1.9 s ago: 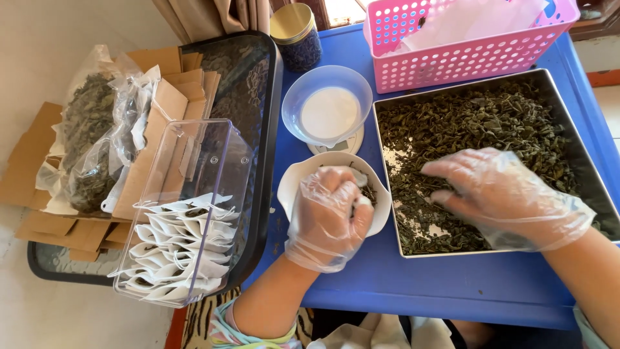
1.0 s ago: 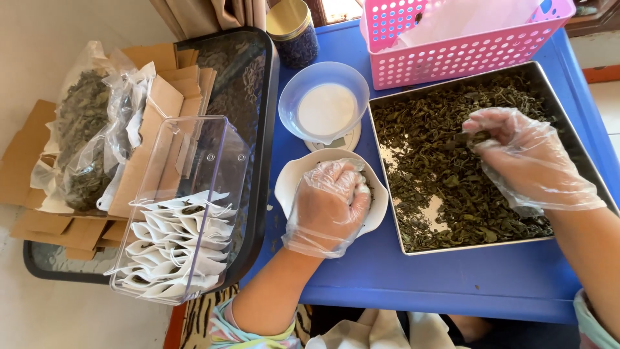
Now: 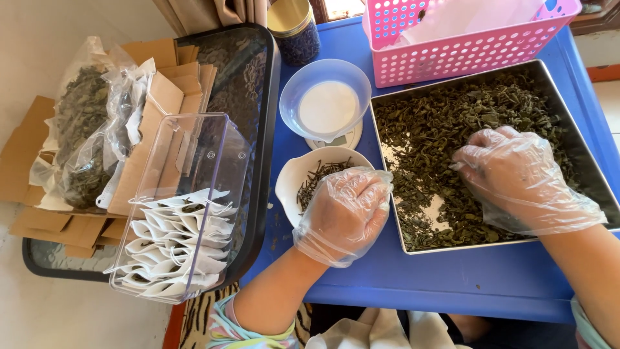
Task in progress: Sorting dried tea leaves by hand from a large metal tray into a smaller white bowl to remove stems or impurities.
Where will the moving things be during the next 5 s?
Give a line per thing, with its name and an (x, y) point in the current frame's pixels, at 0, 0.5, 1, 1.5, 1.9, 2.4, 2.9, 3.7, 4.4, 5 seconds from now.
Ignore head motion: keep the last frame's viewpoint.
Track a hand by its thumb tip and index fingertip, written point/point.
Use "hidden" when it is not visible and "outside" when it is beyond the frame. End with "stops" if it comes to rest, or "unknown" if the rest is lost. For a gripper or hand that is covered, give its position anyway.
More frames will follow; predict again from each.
dried tea sprig: hidden (433, 186) (412, 206) (409, 199) hidden hidden hidden hidden hidden hidden
thin tea stem: hidden hidden hidden hidden hidden hidden hidden (399, 183) (397, 187) (378, 182)
left hand: (383, 199)/(389, 183) (410, 209)/(411, 190) (417, 207)/(403, 214) (404, 200)/(398, 207) (354, 194)/(346, 188) (354, 189)/(355, 179) (362, 189)/(362, 177) (389, 191)/(390, 166) (384, 189)/(391, 175) (363, 177)/(369, 173)
right hand: (461, 163)/(460, 156) (438, 182)/(439, 195) (422, 207)/(417, 214) (434, 195)/(425, 189) (460, 166)/(458, 166) (420, 142)/(413, 138) (420, 133)/(413, 145) (411, 185)/(399, 195) (403, 187)/(404, 202) (423, 160)/(411, 161)

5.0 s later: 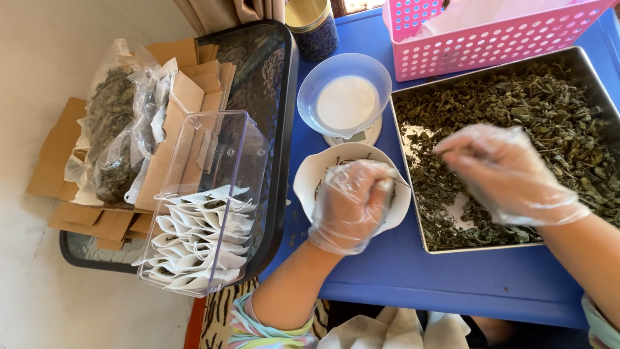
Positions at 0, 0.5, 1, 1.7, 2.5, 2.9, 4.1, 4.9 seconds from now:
left hand: (385, 176)/(391, 172) (362, 184)/(358, 185) (361, 179)/(360, 180) (370, 179)/(375, 167) (426, 208)/(421, 184) (404, 192)/(397, 195) (375, 187)/(386, 174) (388, 191)/(398, 178)
right hand: (448, 158)/(435, 159) (514, 125)/(507, 108) (527, 118)/(518, 108) (507, 134)/(504, 143) (451, 190)/(449, 196) (477, 166)/(464, 162) (500, 140)/(485, 119) (472, 157)/(465, 155)

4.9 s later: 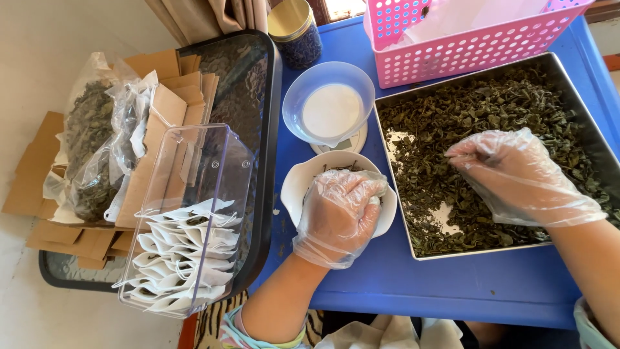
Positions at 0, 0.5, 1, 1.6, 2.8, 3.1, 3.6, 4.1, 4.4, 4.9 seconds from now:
left hand: (374, 197)/(383, 184) (410, 210)/(409, 186) (371, 192)/(364, 196) (361, 193)/(373, 184) (404, 205)/(401, 218) (417, 213)/(415, 205) (357, 195)/(368, 188) (347, 193)/(365, 174) (350, 192)/(365, 174) (353, 191)/(371, 178)
right hand: (456, 160)/(449, 159) (432, 198)/(429, 202) (456, 165)/(446, 163) (449, 170)/(440, 157) (426, 205)/(418, 202) (424, 208)/(417, 209) (494, 128)/(515, 103) (431, 203)/(430, 150) (451, 184)/(432, 153) (519, 132)/(517, 114)

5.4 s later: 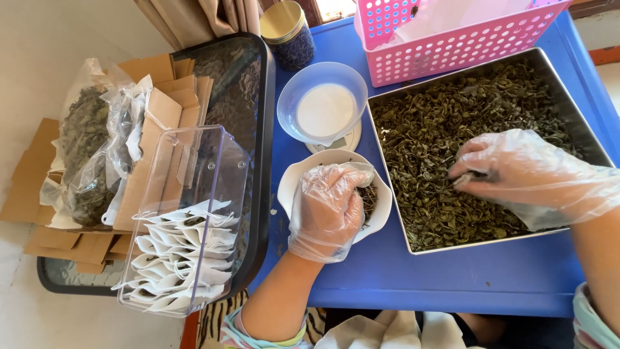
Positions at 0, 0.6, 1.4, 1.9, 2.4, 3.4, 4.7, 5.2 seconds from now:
left hand: (352, 187)/(368, 176) (368, 195)/(378, 180) (406, 204)/(412, 180) (415, 204)/(412, 200) (356, 186)/(362, 179) (392, 196)/(398, 173) (430, 244)/(419, 248) (430, 243)/(426, 239)
right hand: (462, 185)/(456, 176) (475, 171)/(453, 171) (439, 188)/(446, 184) (411, 214)/(417, 201) (413, 194)/(401, 166) (451, 182)/(426, 164) (468, 194)/(457, 175) (491, 146)/(484, 144)

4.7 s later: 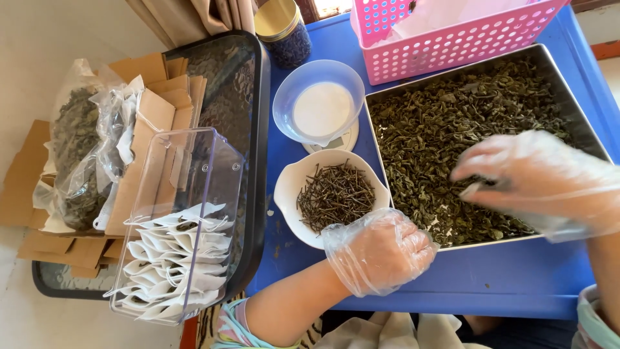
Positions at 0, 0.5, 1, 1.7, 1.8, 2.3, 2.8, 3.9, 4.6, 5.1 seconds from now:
thin tea stem: hidden (479, 148) (437, 203) hidden hidden hidden hidden hidden hidden hidden
handful of dried tea leaves: hidden hidden hidden hidden hidden hidden hidden hidden (501, 152) (468, 165)
left hand: (426, 247)/(415, 250) (426, 246)/(422, 242) (419, 223)/(424, 199) (385, 218)/(373, 221) (361, 210)/(356, 197) (342, 195)/(348, 179) (394, 213)/(388, 186) (350, 192)/(364, 173) (354, 192)/(369, 176) (358, 192)/(373, 175)
right hand: (465, 195)/(454, 175) (489, 146)/(482, 143) (447, 202)/(443, 207) (462, 174)/(446, 169) (500, 122)/(491, 120) (490, 92)/(501, 110) (429, 174)/(421, 179) (508, 122)/(495, 96) (481, 164)/(478, 139) (473, 175)/(459, 169)

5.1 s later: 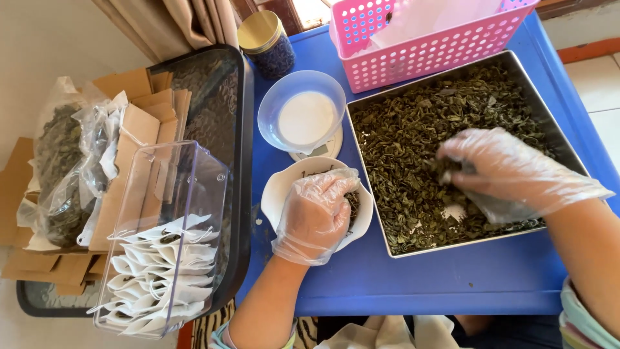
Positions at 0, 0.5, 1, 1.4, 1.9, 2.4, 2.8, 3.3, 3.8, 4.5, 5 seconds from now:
handful of dried tea leaves: (448, 167) (466, 139) hidden hidden hidden hidden hidden hidden hidden hidden hidden
handful of dried tea leaves: hidden hidden hidden hidden hidden (450, 167) (461, 126) hidden hidden hidden hidden
left hand: (342, 197)/(356, 180) (342, 197)/(355, 181) (343, 198)/(355, 183) (345, 201)/(350, 182) (345, 198)/(356, 183) (345, 199)/(357, 183) (345, 202)/(358, 184) (347, 202)/(359, 185) (348, 201)/(360, 185) (354, 206)/(363, 192) (355, 207)/(364, 193)
right hand: (453, 176)/(439, 171) (489, 129)/(475, 86) (498, 114)/(495, 107) (499, 141)/(515, 132) (462, 232)/(477, 185) (449, 184)/(434, 176) (470, 123)/(462, 100) (497, 120)/(482, 94) (485, 114)/(485, 109) (441, 185)/(417, 172) (484, 123)/(480, 111)

